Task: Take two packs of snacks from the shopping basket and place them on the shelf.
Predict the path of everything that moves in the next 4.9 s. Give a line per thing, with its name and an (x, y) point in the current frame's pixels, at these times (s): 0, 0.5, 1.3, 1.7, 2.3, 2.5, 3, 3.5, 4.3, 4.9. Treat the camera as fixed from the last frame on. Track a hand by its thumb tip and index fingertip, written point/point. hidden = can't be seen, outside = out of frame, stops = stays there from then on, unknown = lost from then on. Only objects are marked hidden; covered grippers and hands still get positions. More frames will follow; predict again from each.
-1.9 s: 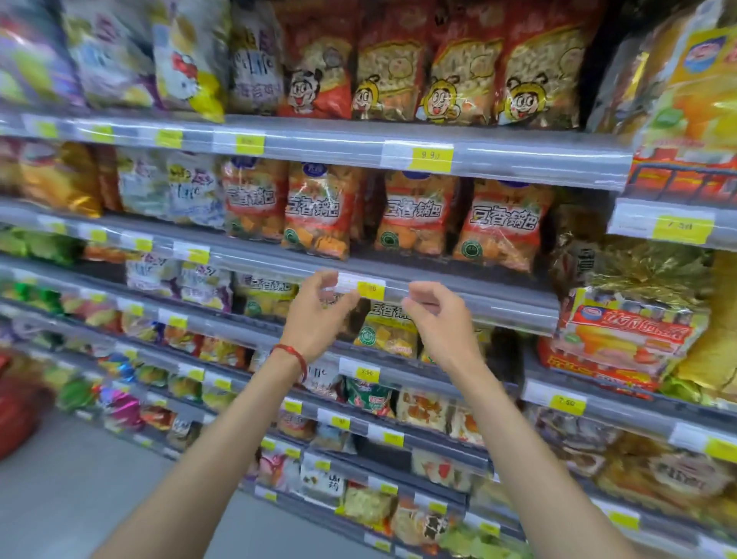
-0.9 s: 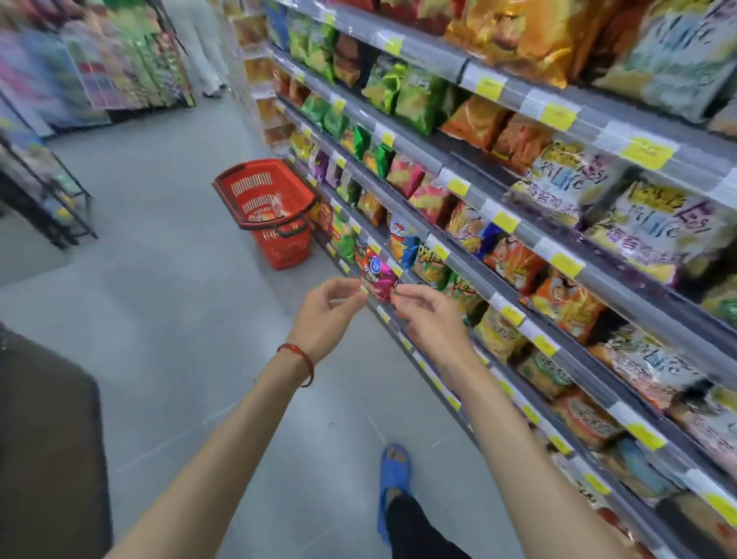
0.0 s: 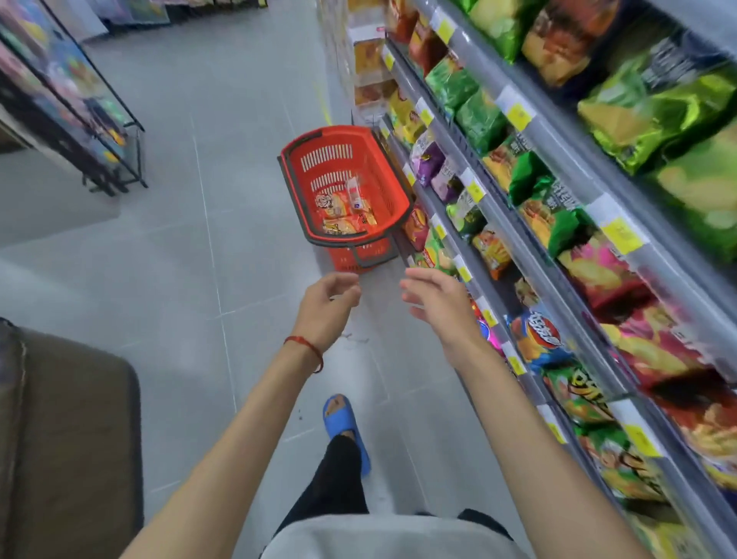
orange rice cracker pack: (355, 191) (355, 191) (355, 191) (355, 191) (355, 191) (355, 191) (350, 198) (346, 213) (339, 177) (357, 146)
orange rice cracker pack: hidden (359, 240) (359, 240) (359, 240) (359, 240) (359, 240) (361, 243) (363, 250) (355, 202) (351, 186)
left hand: (356, 291)/(360, 284) (336, 155)/(341, 155) (323, 143)/(324, 145) (318, 146)/(322, 149) (338, 174)/(344, 172) (349, 180)/(355, 171) (342, 190)/(341, 188) (341, 212)/(341, 209) (336, 180)/(337, 173) (337, 145)/(347, 129)
right hand: (406, 285)/(404, 274) (372, 158)/(371, 155) (348, 135)/(347, 137) (333, 162)/(335, 161) (343, 209)/(344, 211) (344, 221)/(344, 222) (332, 243)/(354, 233) (345, 256)/(364, 237) (342, 199)/(365, 200) (333, 167)/(350, 177)

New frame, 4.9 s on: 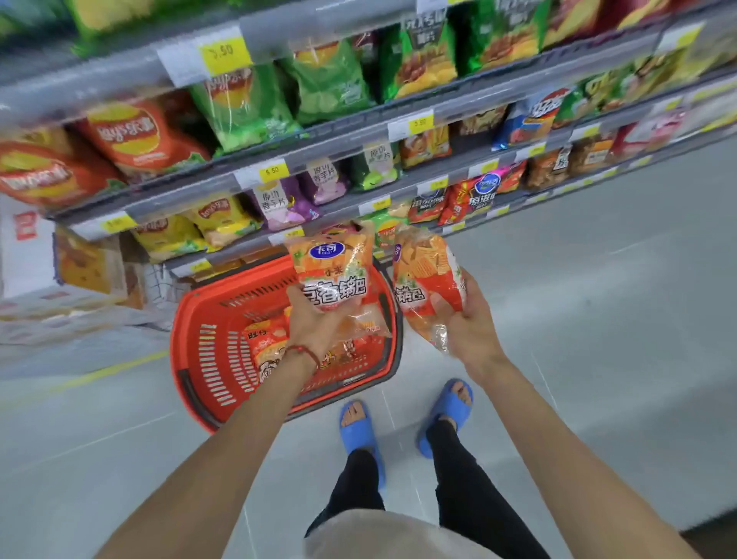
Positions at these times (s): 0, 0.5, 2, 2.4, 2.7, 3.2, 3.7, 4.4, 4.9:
orange rice cracker pack: (334, 277) (671, 182) outside outside outside outside outside outside outside
orange rice cracker pack: (427, 282) outside outside outside outside outside outside outside outside
left hand: (359, 301)/(313, 288) (634, 231)/(573, 193) outside outside outside outside outside outside outside
right hand: (430, 301)/(438, 275) outside outside outside outside outside outside outside outside

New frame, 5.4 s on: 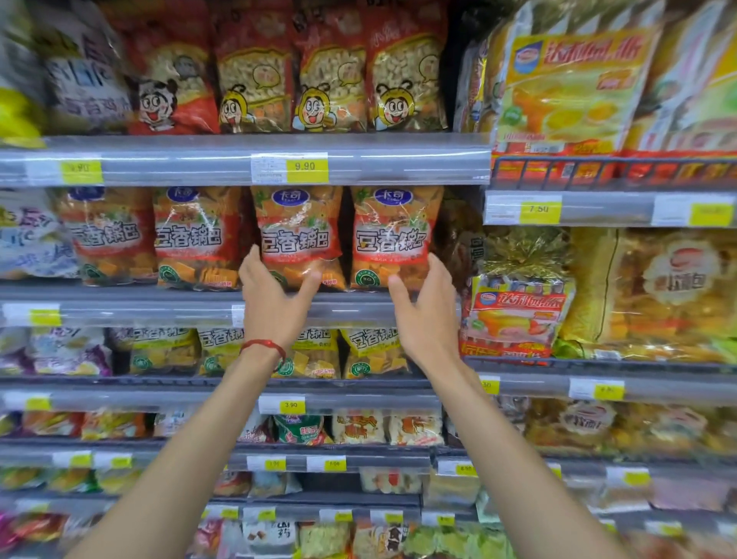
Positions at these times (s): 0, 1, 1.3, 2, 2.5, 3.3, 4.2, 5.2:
left hand: (319, 268)/(255, 245) outside outside outside outside outside outside outside
right hand: (395, 273)/(432, 252) outside outside outside outside outside outside outside

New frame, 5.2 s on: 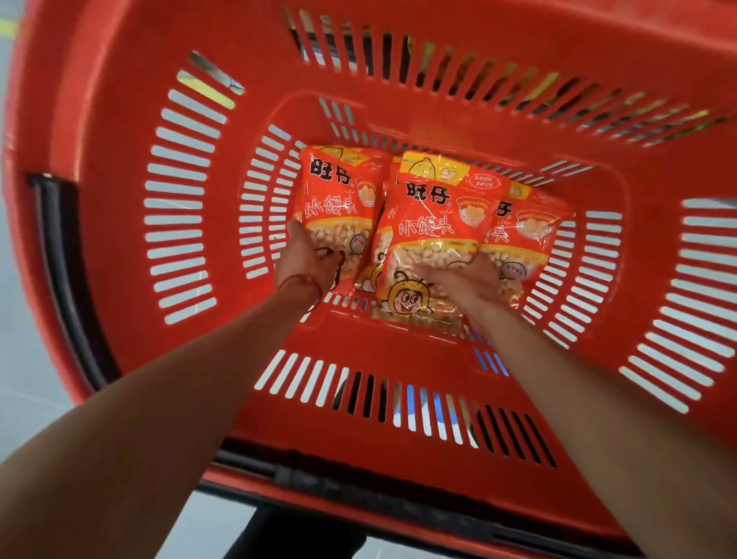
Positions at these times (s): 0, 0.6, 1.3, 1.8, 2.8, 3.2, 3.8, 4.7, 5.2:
red snack pack with cow cartoon: (337, 213) (390, 249) hidden hidden hidden hidden hidden hidden hidden
red snack pack with bee cartoon: (435, 236) (615, 290) hidden hidden hidden hidden hidden hidden hidden
left hand: (335, 253)/(304, 234) (399, 338)/(347, 294) unknown
right hand: (411, 258)/(466, 252) (565, 365)/(640, 285) unknown

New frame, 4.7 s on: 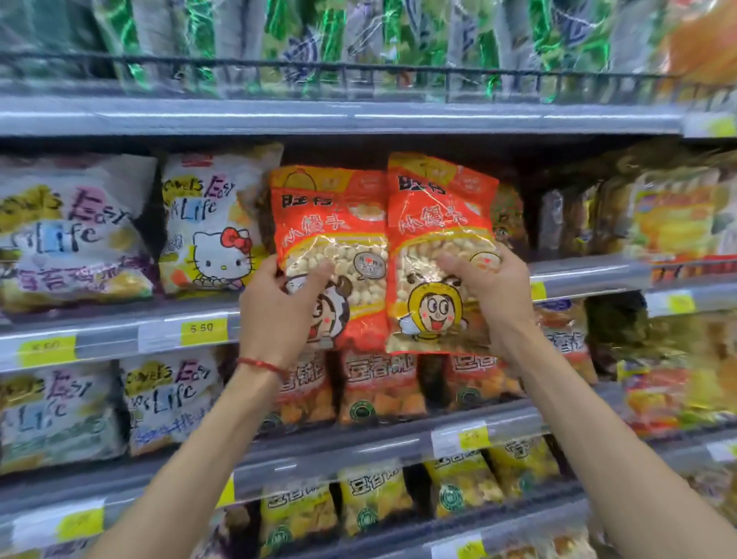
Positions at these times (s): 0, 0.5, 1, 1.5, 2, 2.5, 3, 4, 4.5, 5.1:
red snack pack with cow cartoon: (332, 256) (341, 212) (326, 217) (323, 218) (323, 217) (324, 213) (324, 213) hidden hidden hidden
red snack pack with bee cartoon: (441, 254) (429, 210) (414, 216) (402, 218) (398, 219) (405, 212) (405, 212) hidden hidden hidden
left hand: (329, 259)/(316, 263) (337, 195)/(320, 207) (318, 211)/(302, 218) (320, 210)/(296, 218) (355, 237)/(304, 209) (369, 227)/(350, 210) (279, 365)/(282, 338) outside unknown
right hand: (438, 259)/(455, 253) (418, 188)/(436, 198) (411, 211)/(436, 201) (398, 212)/(425, 206) (395, 215)/(408, 234) (407, 232)/(413, 217) (313, 349)/(302, 341) outside unknown

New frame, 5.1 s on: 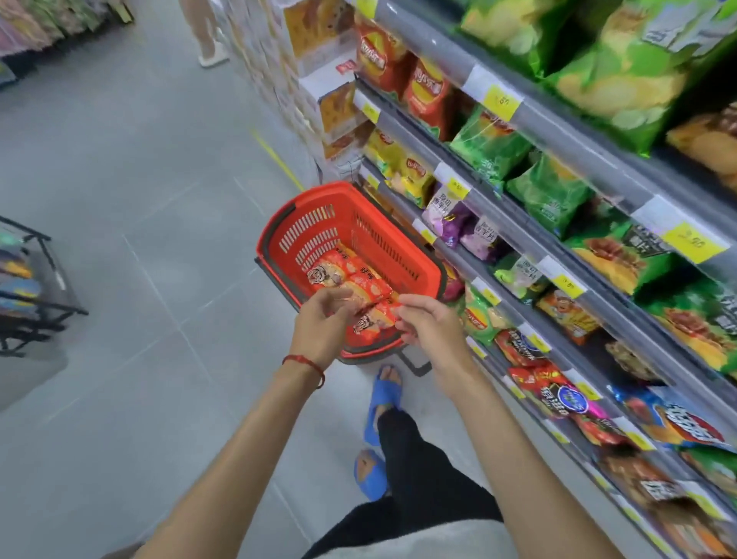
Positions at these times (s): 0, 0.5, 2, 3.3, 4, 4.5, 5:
red snack pack with cow cartoon: (330, 269) (330, 269) (336, 268) (361, 229) (703, 221) hidden hidden
red snack pack with bee cartoon: (360, 290) (360, 290) (358, 292) (414, 284) outside hidden hidden
left hand: (352, 304)/(352, 296) (322, 238)/(325, 235) (329, 282)/(321, 271) (339, 244)/(343, 217) (577, 263)/(614, 189) unknown
right hand: (398, 310)/(395, 301) (355, 251)/(353, 246) (347, 292)/(363, 302) (389, 289)/(409, 292) (686, 439)/outside unknown

